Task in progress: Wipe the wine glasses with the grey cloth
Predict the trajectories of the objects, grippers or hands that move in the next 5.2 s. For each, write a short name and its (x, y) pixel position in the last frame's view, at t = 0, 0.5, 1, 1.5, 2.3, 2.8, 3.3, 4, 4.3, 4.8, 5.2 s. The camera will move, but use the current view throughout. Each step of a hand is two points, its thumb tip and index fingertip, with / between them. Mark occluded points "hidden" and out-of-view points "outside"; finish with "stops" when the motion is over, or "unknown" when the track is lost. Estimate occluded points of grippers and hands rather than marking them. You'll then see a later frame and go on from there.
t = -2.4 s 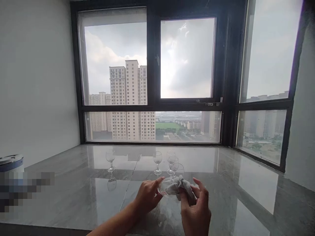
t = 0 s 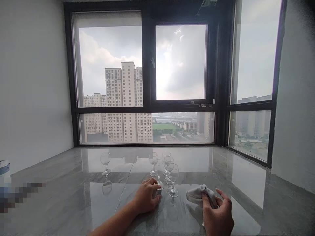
grey cloth: (202, 196) (201, 196) (201, 196) (202, 196) (174, 196) (188, 213) (163, 195) (177, 212) (180, 211) (179, 212) (180, 215)
clear wine glass: (159, 177) (152, 167) (152, 167) (152, 167) (152, 167) (152, 167) (152, 167) (152, 167) (152, 167) (152, 167) (145, 172)
clear wine glass: (105, 162) (105, 162) (112, 165) (166, 191) (168, 201) (163, 193) (155, 187) (147, 178) (110, 164) (107, 162) (107, 162)
left hand: (158, 197)/(162, 189) (129, 173)/(132, 173) (114, 165)/(114, 164) (161, 195)/(162, 190) (165, 203)/(162, 204) (162, 197)/(161, 198) (154, 182)/(148, 191) (147, 187)/(146, 188) (115, 171)/(113, 173) (134, 190)/(136, 185) (144, 192)/(148, 186)

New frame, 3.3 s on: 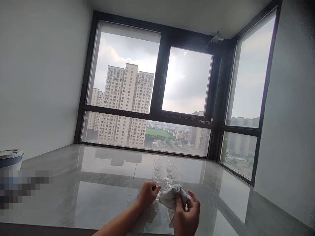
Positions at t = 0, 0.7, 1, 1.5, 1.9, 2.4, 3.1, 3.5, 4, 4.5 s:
grey cloth: (173, 198) (182, 215) (184, 214) (184, 215) (185, 217) stops
clear wine glass: (157, 172) (157, 172) (157, 172) (157, 172) (152, 177) (110, 171) stops
clear wine glass: (164, 191) (154, 182) (119, 165) (117, 163) stops
clear wine glass: (157, 163) (157, 163) (157, 163) (157, 163) (157, 163) (157, 163) (158, 167) (121, 183) (106, 180) (107, 180)
left hand: (160, 187)/(155, 194) (152, 191)/(151, 192) (121, 172)/(119, 174) (141, 192)/(142, 188) (150, 195)/(153, 190) (110, 185)/(112, 181) (162, 179)/(161, 177) (124, 201)/(125, 191) (103, 201)/(105, 187) (163, 212)/(175, 202)
right hand: (180, 192)/(189, 192) (188, 209)/(194, 206) (190, 209)/(195, 206) (190, 208)/(195, 206) (191, 209)/(195, 206) (191, 209)/(194, 206) (191, 211)/(193, 207) stops

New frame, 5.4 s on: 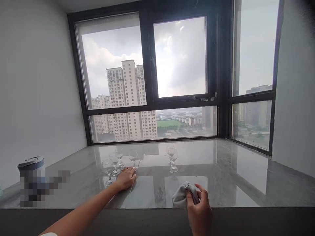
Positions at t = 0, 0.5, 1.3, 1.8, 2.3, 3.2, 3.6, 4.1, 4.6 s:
clear wine glass: (170, 152) (170, 152) (170, 152) (170, 152) (172, 152) (127, 181) (173, 166) (171, 160) (171, 159)
clear wine glass: (173, 158) (173, 158) (140, 162) (128, 165) stops
left hand: (136, 175)/(137, 169) (157, 179)/(161, 172) (144, 178)/(145, 171) (135, 186)/(135, 174) (177, 167)/(177, 161) (130, 189)/(134, 188) (171, 178)/(174, 181) (172, 176)/(176, 180) (171, 174)/(175, 177)

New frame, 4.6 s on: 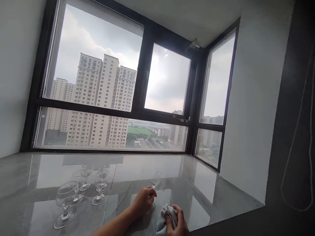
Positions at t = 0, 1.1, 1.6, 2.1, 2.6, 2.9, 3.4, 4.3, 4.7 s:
grey cloth: (165, 220) (180, 197) (175, 211) (178, 215) stops
clear wine glass: (156, 179) (168, 196) (166, 191) (153, 177) (155, 173) stops
clear wine glass: (100, 187) (100, 187) (100, 187) (100, 187) (100, 187) (100, 187) (100, 187) (148, 193) (171, 209)
left hand: (153, 197)/(157, 199) (161, 206)/(162, 198) (163, 200)/(158, 200) (151, 188)/(151, 186) (156, 196)/(156, 192) (152, 186)/(153, 183) (111, 190)/(104, 182) (140, 198)/(144, 196) (161, 204)/(164, 208)
right hand: (169, 212)/(172, 208) (182, 198)/(189, 188) (178, 203)/(180, 191) (181, 212)/(181, 200) (182, 212)/(181, 202) stops

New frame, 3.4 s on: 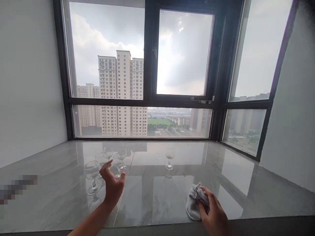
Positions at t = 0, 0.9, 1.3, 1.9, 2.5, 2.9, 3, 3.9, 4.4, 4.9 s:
grey cloth: (196, 201) (197, 202) (198, 202) (194, 203) (206, 201) (198, 204) (195, 203) (211, 196) (206, 200) (205, 202)
clear wine glass: (118, 165) (164, 176) (190, 194) (186, 182) (191, 198) (189, 187) (187, 184) (195, 194) (195, 196) (194, 197)
left hand: (127, 169)/(119, 161) (156, 180)/(160, 178) (178, 188)/(181, 192) (179, 185)/(181, 183) (180, 192)/(186, 194) (185, 190)/(185, 191) (186, 192)/(185, 192) (185, 198)/(181, 197) (187, 197)/(178, 196) (187, 198)/(179, 198)
right hand: (202, 199)/(201, 190) (203, 200)/(200, 189) (204, 201)/(203, 190) (200, 204)/(203, 194) (210, 198)/(218, 188) (201, 196)/(207, 187) (199, 196)/(206, 187) (214, 199)/(226, 191) (208, 199)/(213, 182) (208, 200)/(211, 181)

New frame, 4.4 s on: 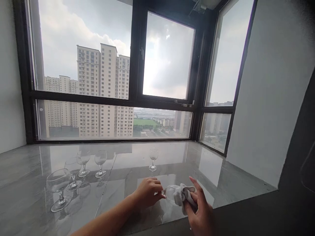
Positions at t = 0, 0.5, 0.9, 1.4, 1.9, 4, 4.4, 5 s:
grey cloth: (183, 196) (182, 198) (182, 201) (179, 207) (184, 204) hidden hidden (192, 193)
clear wine glass: (59, 187) (59, 187) (59, 187) (59, 187) (59, 187) (59, 187) (63, 184) (160, 180)
clear wine glass: (173, 194) (173, 196) (174, 198) (174, 203) (174, 197) (158, 167) stops
left hand: (166, 196)/(159, 197) (167, 197)/(159, 198) (168, 199)/(161, 200) (168, 203)/(160, 202) (168, 203)/(160, 201) (67, 193)/(48, 184) (76, 183)/(64, 181) (158, 187)/(160, 173)
right hand: (184, 195)/(189, 178) (185, 196)/(188, 178) (185, 198)/(186, 179) (182, 205)/(180, 185) (183, 192)/(184, 180) unknown

